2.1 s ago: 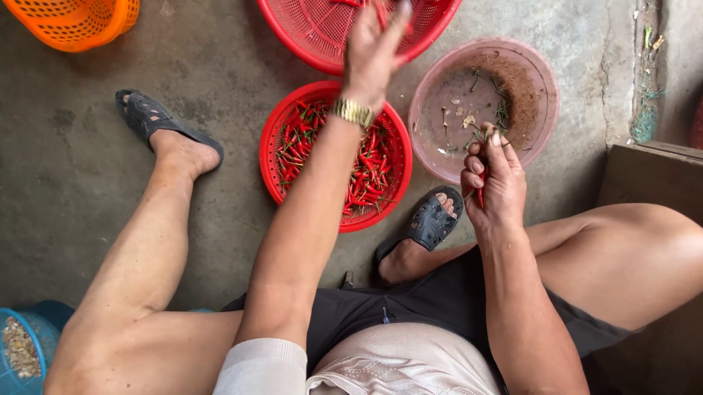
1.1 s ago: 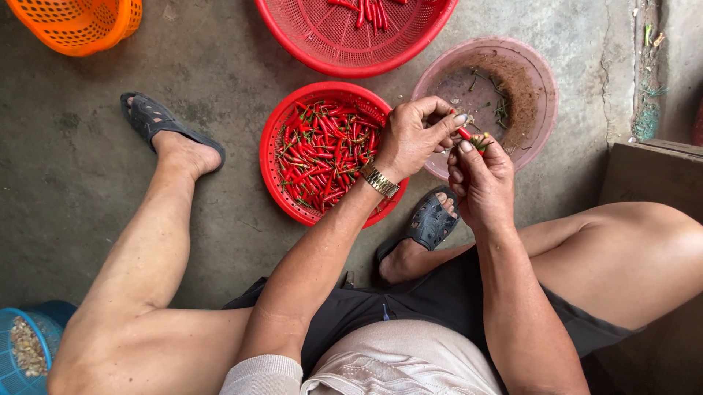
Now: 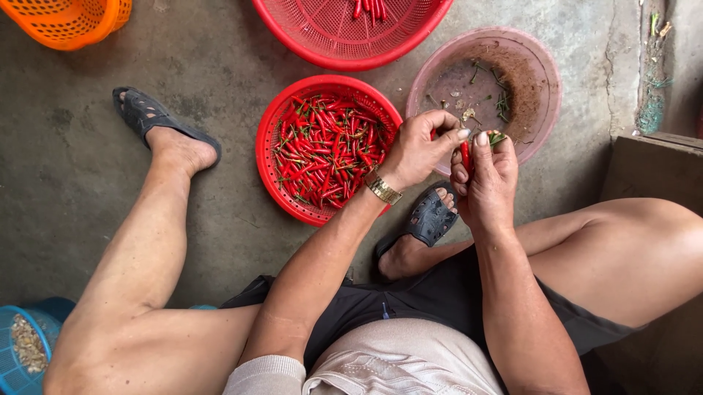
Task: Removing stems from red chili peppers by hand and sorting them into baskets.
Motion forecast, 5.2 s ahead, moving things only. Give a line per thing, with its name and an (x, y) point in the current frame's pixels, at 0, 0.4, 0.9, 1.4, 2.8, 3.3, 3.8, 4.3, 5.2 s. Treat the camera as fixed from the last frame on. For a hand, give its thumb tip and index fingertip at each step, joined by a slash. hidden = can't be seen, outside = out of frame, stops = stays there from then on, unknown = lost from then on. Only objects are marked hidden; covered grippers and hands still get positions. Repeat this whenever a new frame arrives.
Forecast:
small red basket of chilies: (330, 150) (330, 150) (325, 150) (298, 145) stops
translucent pink plastic basin: (484, 102) (484, 102) (479, 105) (445, 120) stops
small handful of red chilies: (466, 154) (475, 148) (435, 148) (402, 148) (436, 169) (423, 140) (412, 146) (429, 155) (422, 165)
left hand: (466, 134)/(465, 136) (447, 125)/(448, 110) (394, 186)/(398, 167) (385, 168)/(381, 151) (438, 152)/(438, 143) (424, 142)/(425, 137) (425, 146)/(428, 141) (423, 137)/(425, 145) (449, 170)/(443, 159)
right hand: (485, 133)/(483, 140) (492, 133)/(490, 142) (438, 128)/(440, 133) (410, 133)/(408, 139) (458, 139)/(430, 126) (435, 147)/(433, 153) (445, 142)/(449, 135) (442, 153)/(449, 157) (450, 147)/(468, 110)

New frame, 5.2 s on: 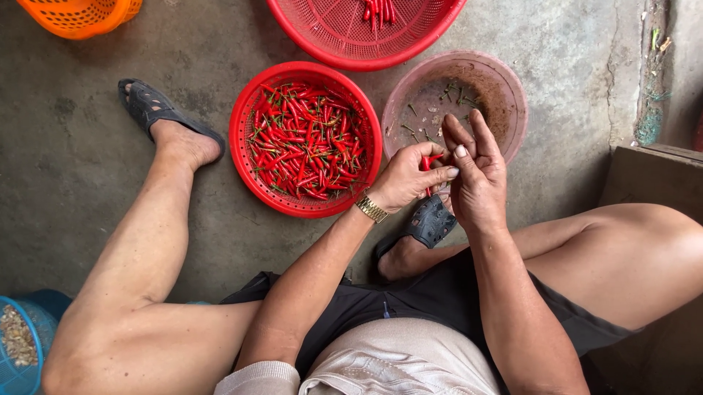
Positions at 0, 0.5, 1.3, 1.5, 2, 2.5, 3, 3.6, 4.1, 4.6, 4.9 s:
small handful of red chilies: (427, 167) (424, 137) hidden hidden hidden hidden hidden hidden hidden hidden hidden
bunch of red chilies with stems: hidden hidden hidden hidden (329, 142) (329, 158) (363, 180) (427, 205) (441, 201) (451, 180) (449, 182)
left hand: (455, 172)/(448, 161) (436, 136)/(427, 138) (281, 90)/(272, 74) (255, 118)/(249, 113) (240, 117)/(238, 113) (245, 115)/(244, 111) (300, 114)/(301, 109) (421, 156)/(418, 153) (433, 150)/(432, 149) (431, 140)/(430, 138) (426, 149)/(423, 137)
right hand: (457, 149)/(476, 113) (439, 155)/(437, 153) (365, 180)/(352, 150) (334, 186)/(325, 155) (328, 179)/(321, 154) (322, 158)/(323, 149) (350, 153)/(353, 160) (416, 174)/(416, 186) (440, 159)/(431, 168) (461, 146)/(448, 148) (456, 149)/(443, 153)

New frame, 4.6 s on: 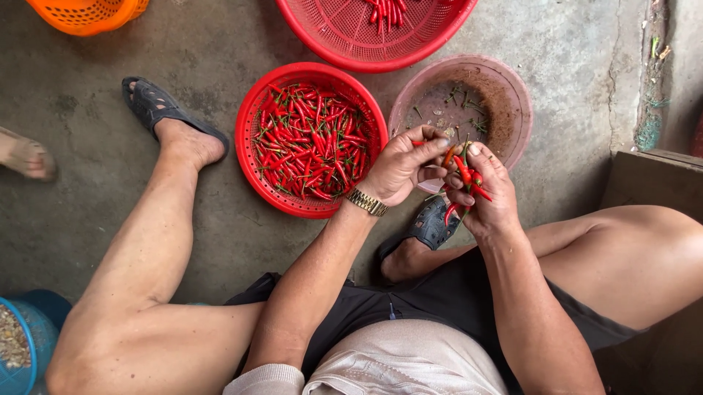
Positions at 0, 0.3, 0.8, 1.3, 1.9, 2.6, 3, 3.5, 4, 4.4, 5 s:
bunch of red chilies with stems: (465, 181) (462, 184) (450, 195) (453, 193) (456, 185) (453, 194) (452, 197) (463, 180) (454, 186) (452, 185) (458, 197)
left hand: (445, 141)/(444, 139) (441, 150)/(437, 139) (442, 150)/(435, 140) (422, 114)/(421, 113) (440, 139)/(436, 137) (440, 149)/(433, 147) (438, 131)/(431, 140) (457, 166)/(453, 152) (446, 148)/(442, 143) (440, 135)/(439, 137) (419, 121)/(420, 124)
right hand: (475, 147)/(462, 150) (471, 150)/(457, 154) (449, 158)/(446, 164) (454, 156)/(450, 160) (460, 147)/(456, 150) (448, 158)/(446, 156) (447, 160)/(445, 165) (475, 140)/(469, 148) (462, 144)/(457, 151) (460, 146)/(453, 152) (454, 155)/(452, 154)

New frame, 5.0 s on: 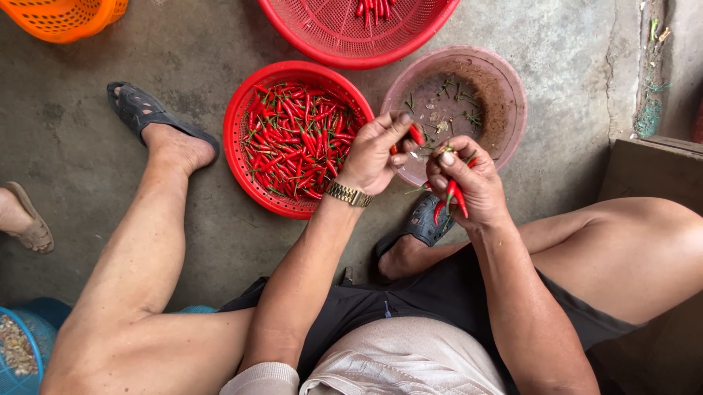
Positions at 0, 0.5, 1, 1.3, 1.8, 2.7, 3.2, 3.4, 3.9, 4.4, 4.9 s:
bunch of red chilies with stems: (453, 194) (466, 178) (471, 176) (472, 176) (465, 167) (470, 153) (460, 159) (446, 166) (447, 162) (447, 156) (453, 148)
left hand: (409, 117)/(410, 121) (444, 158)/(440, 153) (440, 156)/(436, 134) (431, 148)/(427, 143) (464, 186)/(476, 143) (459, 168)/(447, 151) (420, 145)/(422, 135) (413, 135)/(411, 126) (411, 124)/(409, 118) (439, 113)/(436, 93) (432, 117)/(429, 120)
right hand: (446, 151)/(445, 150) (485, 131)/(483, 132) (493, 128)/(489, 128) (493, 128)/(490, 130) (474, 131)/(472, 134) (473, 129)/(477, 133) (456, 141)/(461, 135) (445, 156)/(438, 145) (439, 151)/(435, 154) (436, 145)/(438, 136) (446, 138)/(443, 138)

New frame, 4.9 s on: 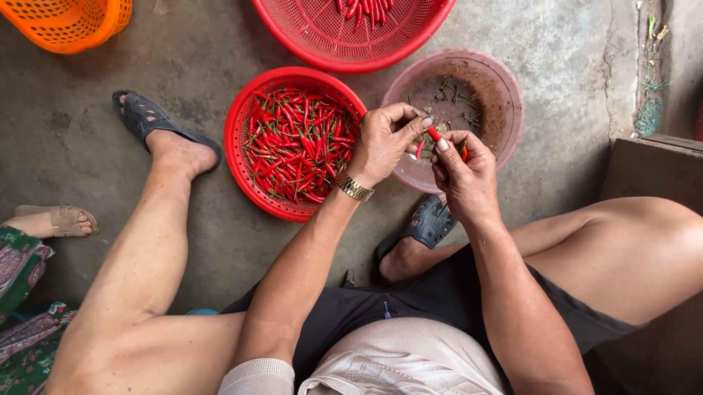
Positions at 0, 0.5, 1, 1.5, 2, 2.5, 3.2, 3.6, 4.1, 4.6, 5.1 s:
bunch of red chilies with stems: (450, 148) (457, 153) (456, 151) (465, 167) (443, 159) (449, 158) (445, 169) (437, 158) (434, 144) (435, 143) (429, 153)
left hand: (429, 118)/(426, 121) (433, 126)/(433, 116) (420, 118)/(418, 119) (456, 187)/(452, 174) (426, 152)/(430, 145) (433, 144)/(429, 138) (438, 146)/(435, 142) (431, 141)/(432, 137) (425, 135)/(423, 135) (423, 130)/(425, 136) (431, 136)/(428, 135)
right hand: (443, 139)/(441, 139) (443, 141)/(438, 141) (452, 135)/(445, 134) (487, 129)/(480, 126) (456, 135)/(449, 137) (461, 132)/(455, 136) (490, 129)/(431, 125) (453, 138)/(427, 133) (439, 146)/(434, 144) (444, 143)/(439, 144) (440, 144)/(433, 149)

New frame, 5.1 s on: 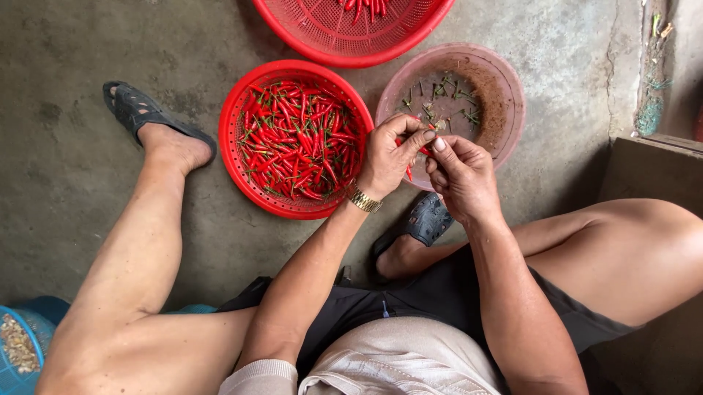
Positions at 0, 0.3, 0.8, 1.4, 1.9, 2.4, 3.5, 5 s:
bunch of red chilies with stems: (429, 149) (440, 132) (427, 144) (448, 165) (444, 144) (429, 137) (381, 59) hidden
left hand: (432, 132)/(429, 131) (439, 138)/(432, 133) (423, 125)/(430, 122) (407, 30)/outside (436, 158)/(438, 148) (420, 127)/(421, 131) (404, 65)/(389, 34) (412, 116)/(413, 113)
right hand: (441, 140)/(434, 145) (445, 137)/(441, 149) (431, 148)/(428, 149) (475, 132)/(464, 121) (455, 138)/(458, 111) (443, 143)/(446, 135) (472, 131)/(461, 120) (424, 132)/(425, 128)

